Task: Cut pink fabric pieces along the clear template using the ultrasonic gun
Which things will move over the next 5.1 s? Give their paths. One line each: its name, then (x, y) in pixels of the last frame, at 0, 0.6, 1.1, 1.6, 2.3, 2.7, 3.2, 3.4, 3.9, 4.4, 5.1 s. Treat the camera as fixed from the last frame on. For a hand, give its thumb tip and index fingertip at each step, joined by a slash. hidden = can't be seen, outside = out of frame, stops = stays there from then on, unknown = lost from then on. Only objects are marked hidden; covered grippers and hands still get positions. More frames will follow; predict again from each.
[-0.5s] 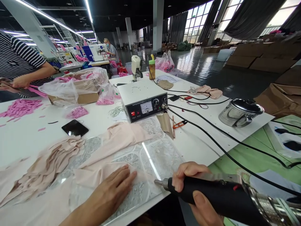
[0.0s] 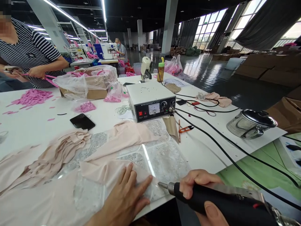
black ultrasonic gun: (226, 205) (217, 196) (199, 182) (196, 181) (185, 173) (179, 169) (174, 167) (170, 165) (164, 161) (162, 160) (202, 186)
left hand: (146, 198)/(152, 177) (151, 202)/(155, 178) (151, 203)/(155, 178) (148, 205)/(154, 178) (154, 206)/(153, 179) (156, 208)/(154, 178) (152, 203)/(154, 178) (155, 206)/(153, 176) (156, 206)/(153, 177) (156, 206)/(153, 177) (127, 165)/(135, 166)
right hand: (209, 196)/(201, 183) (208, 190)/(198, 178) (186, 176)/(179, 167) (180, 174)/(175, 169) (171, 168)/(167, 163) (166, 165)/(162, 160) (161, 163)/(158, 160) (158, 161)/(155, 156) (152, 158)/(151, 154) (150, 157)/(149, 154) (189, 179)/(181, 172)

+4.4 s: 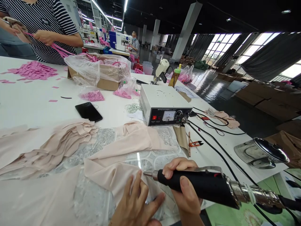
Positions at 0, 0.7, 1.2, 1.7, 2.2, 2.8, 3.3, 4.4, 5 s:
black ultrasonic gun: (200, 185) outside (266, 210) outside outside outside outside outside outside
pale pink fabric piece: (120, 178) (124, 181) (131, 165) (135, 176) (132, 182) stops
left hand: (164, 225)/(164, 191) (136, 172)/(143, 173) (146, 158)/(146, 152) (157, 173)/(163, 173) (159, 177)/(161, 180) (159, 180)/(164, 184) (159, 189)/(162, 194) (157, 187)/(166, 195) (157, 188)/(166, 195)
right hand: (183, 176)/(178, 171) (229, 212)/(217, 201) (238, 188)/(229, 180) (254, 221)/(242, 207) outside/(239, 217) outside/(233, 214) outside/(236, 217) outside/(241, 221) outside/(237, 220)

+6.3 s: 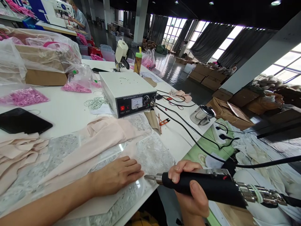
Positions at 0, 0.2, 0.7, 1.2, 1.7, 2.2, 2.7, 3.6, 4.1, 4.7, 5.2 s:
black ultrasonic gun: (205, 186) (205, 188) (211, 189) (211, 188) (202, 179) (199, 176) (193, 168) (207, 191) (208, 189) (197, 177) (188, 170)
left hand: (135, 174)/(144, 174) (135, 174)/(144, 175) (134, 172)/(144, 173) (129, 171)/(142, 173) (134, 173)/(142, 174) (134, 173)/(142, 173) (133, 173)/(143, 173) (126, 181)/(138, 177) (124, 179)/(137, 176) (125, 180)/(137, 177) (123, 181)/(136, 177)
right hand: (195, 181)/(187, 173) (192, 182)/(185, 176) (194, 183)/(188, 173) (192, 182)/(187, 171) (188, 171)/(182, 164) (184, 170)/(178, 164) (180, 165)/(174, 158) (188, 186)/(182, 174) (188, 184)/(182, 174) (181, 175)/(175, 164) (171, 167)/(168, 159)

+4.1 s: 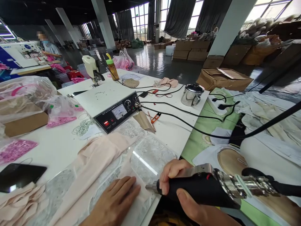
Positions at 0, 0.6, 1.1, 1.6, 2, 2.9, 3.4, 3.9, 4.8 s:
black ultrasonic gun: (200, 189) (186, 178) (174, 174) (180, 177) (183, 175) (186, 176) (174, 168) (170, 165) (162, 145)
left hand: (126, 198)/(140, 188) (127, 199)/(141, 189) (128, 200)/(140, 189) (129, 198)/(140, 189) (125, 190)/(136, 182) (127, 192)/(138, 184) (127, 192)/(137, 184) (128, 192)/(138, 184) (125, 197)/(138, 188)
right hand: (176, 192)/(172, 179) (168, 183)/(164, 169) (157, 177)/(154, 167) (165, 179)/(158, 171) (164, 183)/(161, 171) (168, 185)/(162, 173) (162, 170)/(156, 161) (154, 167)/(151, 159) (148, 145)/(148, 141)

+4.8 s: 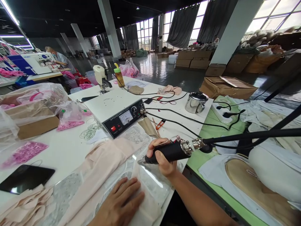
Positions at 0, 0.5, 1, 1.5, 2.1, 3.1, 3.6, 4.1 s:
left hand: (131, 204)/(144, 195) (135, 183)/(139, 171) (135, 187)/(138, 171) (137, 187)/(138, 176) (136, 187)/(136, 183) (136, 187)/(137, 184) (136, 187)/(136, 185) (140, 192)/(137, 187)
right hand: (156, 151)/(156, 147) (157, 149)/(156, 146) (157, 148)/(156, 144) (158, 146)/(156, 144) (158, 145)/(157, 143) (157, 143)/(155, 141) (156, 143)/(156, 141) (159, 148)/(157, 145)

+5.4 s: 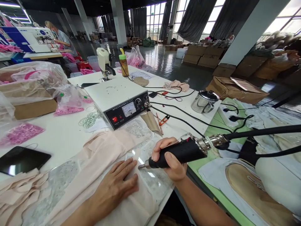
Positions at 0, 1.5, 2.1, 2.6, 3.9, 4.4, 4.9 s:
black ultrasonic gun: (181, 153) (203, 187) (190, 173) (182, 170) (195, 174) (176, 198) outside
pale pink fabric piece: (134, 191) (134, 191) (134, 191) (134, 191) (126, 208) outside outside
left hand: (136, 183)/(136, 179) (141, 182)/(137, 178) (141, 184)/(135, 178) (142, 186)/(136, 178) outside/(113, 220) (88, 225)/(92, 225) outside
right hand: (165, 152)/(162, 150) (181, 195)/(175, 181) (175, 172)/(168, 163) (169, 169)/(163, 162) (197, 163)/(193, 161) unknown

